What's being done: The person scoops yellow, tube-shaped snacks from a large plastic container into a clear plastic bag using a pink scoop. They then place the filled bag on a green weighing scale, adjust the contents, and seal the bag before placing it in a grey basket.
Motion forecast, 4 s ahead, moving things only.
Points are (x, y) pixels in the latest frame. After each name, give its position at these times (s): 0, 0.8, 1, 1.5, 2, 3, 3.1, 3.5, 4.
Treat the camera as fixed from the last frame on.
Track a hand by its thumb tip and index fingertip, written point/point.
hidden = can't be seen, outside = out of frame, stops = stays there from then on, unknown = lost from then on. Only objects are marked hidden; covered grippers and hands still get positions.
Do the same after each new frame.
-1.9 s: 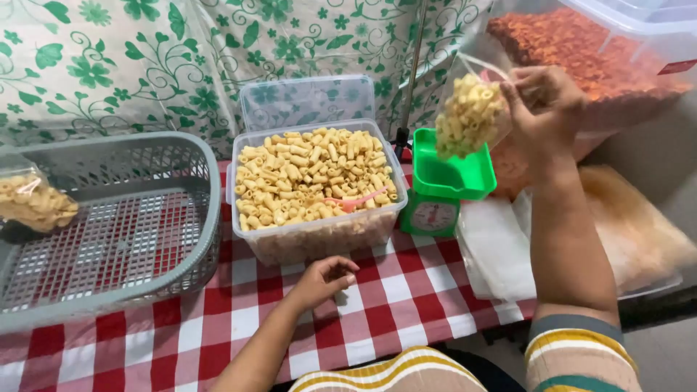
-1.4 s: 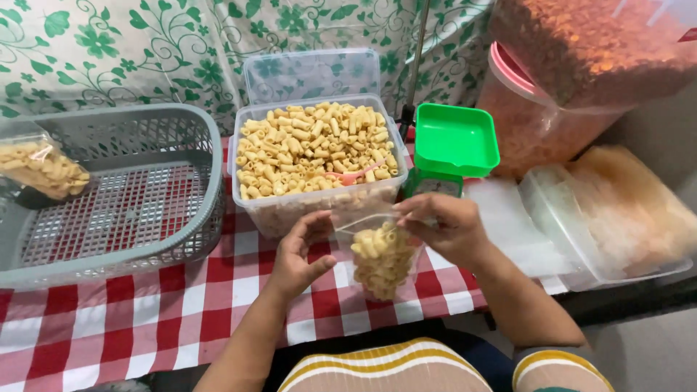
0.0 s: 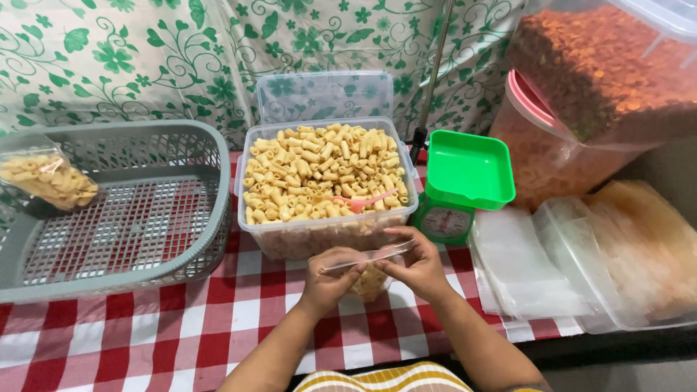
right hand: (374, 267)/(386, 230) (377, 266)/(390, 226) (372, 269)/(387, 231) (372, 269)/(393, 240) (366, 271)/(393, 244) (370, 272)/(397, 249) (370, 272)/(398, 249) (370, 274)/(398, 251) (376, 271)/(402, 241)

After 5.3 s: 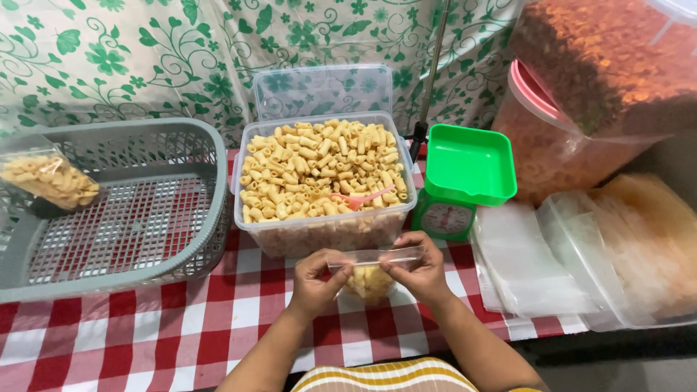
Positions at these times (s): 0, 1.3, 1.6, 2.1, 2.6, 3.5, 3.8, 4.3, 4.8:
left hand: (353, 266)/(351, 267) (334, 270)/(338, 268) (332, 270)/(334, 267) (330, 269)/(329, 270) (347, 283)/(341, 256) (337, 269)/(340, 261) (330, 266)/(335, 256) (330, 266)/(329, 251) (330, 264)/(329, 253)
right hand: (383, 263)/(399, 243) (412, 258)/(411, 251) (416, 255)/(411, 249) (416, 253)/(409, 248) (401, 256)/(406, 225) (399, 259)/(399, 256) (400, 257)/(398, 255) (403, 258)/(396, 249) (400, 258)/(393, 249)

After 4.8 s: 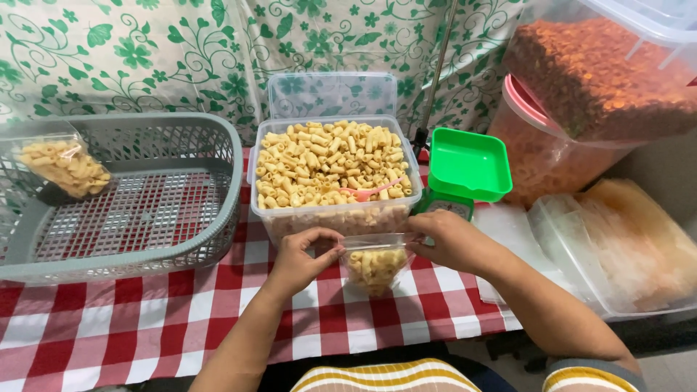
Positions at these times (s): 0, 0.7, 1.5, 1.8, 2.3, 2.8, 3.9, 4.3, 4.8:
clear zip bag of yellow tube snacks: (376, 265) (375, 267) (375, 265) (372, 266) (329, 253) (62, 169) (17, 177) stops
left hand: (344, 250)/(343, 239) (351, 252)/(349, 237) (353, 244)/(353, 240) (339, 244)/(340, 240) (252, 239)/(254, 238) (37, 313)/(48, 296) (87, 290)/(98, 281) (242, 288)/(248, 280) (334, 260)/(338, 255)
right hand: (409, 245)/(402, 237) (393, 252)/(393, 237) (392, 242)/(397, 240) (400, 243)/(401, 239) (341, 217)/(347, 211) (75, 104)/(70, 98) (59, 222)/(4, 167) (415, 193)/(418, 183) (478, 260)/(486, 237)

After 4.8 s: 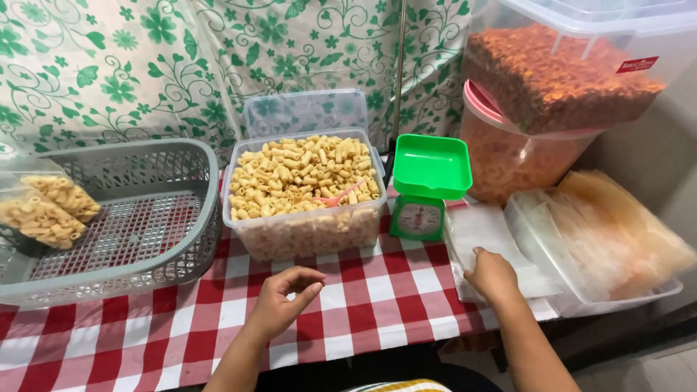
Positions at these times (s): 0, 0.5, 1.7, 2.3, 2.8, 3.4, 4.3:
empty clear zip bag: (492, 248) (497, 257) (341, 294) (325, 268) (331, 257) (338, 253) (320, 260)
left hand: (320, 286)/(325, 281) (325, 285)/(330, 281) (370, 320)/(335, 265) (367, 314)/(300, 241) (372, 296)/(316, 212) (387, 295)/(323, 219) (363, 284)/(317, 231)
right hand: (471, 274)/(477, 250) (486, 256)/(487, 264) (330, 271)/(322, 256) (347, 255)/(322, 236) (353, 238)/(331, 222) (363, 236)/(338, 229) (351, 236)/(346, 223)

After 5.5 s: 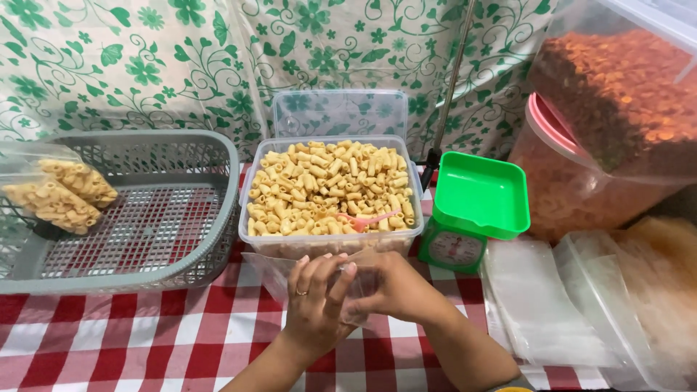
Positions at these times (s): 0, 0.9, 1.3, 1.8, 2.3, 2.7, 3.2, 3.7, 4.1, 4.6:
empty clear zip bag: (314, 285) (324, 286) (328, 281) (336, 275) (337, 271) (336, 271) (325, 277) (325, 285) (319, 292) (311, 286)
left hand: (362, 299)/(348, 270) (331, 299)/(291, 253) (318, 325)/(250, 252) (262, 277)/(267, 255) (262, 270)/(259, 256) (271, 271)/(269, 259) (248, 288)/(244, 304) (237, 312)/(242, 309) (225, 301)/(231, 305) (219, 304)/(223, 305)
right hand: (340, 313)/(332, 271) (351, 324)/(343, 249) (365, 323)/(356, 250) (374, 313)/(365, 246) (377, 308)/(369, 245) (371, 309)/(365, 246) (380, 314)/(364, 242) (388, 319)/(367, 246) (379, 323)/(355, 266) (366, 285)/(361, 271)

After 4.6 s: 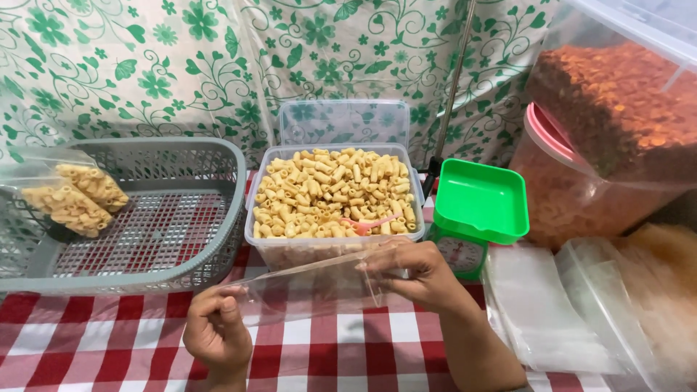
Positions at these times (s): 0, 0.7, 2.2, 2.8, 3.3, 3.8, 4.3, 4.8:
empty clear zip bag: (316, 285) (316, 284) (320, 263) (320, 264) (322, 268) (327, 274) stops
left hand: (227, 302)/(230, 304) (226, 296)/(230, 294) (250, 287)/(250, 281) (257, 282)/(257, 282) (262, 285)/(260, 291) (258, 288)/(259, 272) (253, 285)/(257, 276) (251, 289)/(253, 299)
right hand: (369, 284)/(364, 271) (369, 288)/(364, 265) (371, 299)/(367, 228) (369, 300)/(367, 229) (363, 302)/(357, 229) (374, 308)/(365, 236) stops

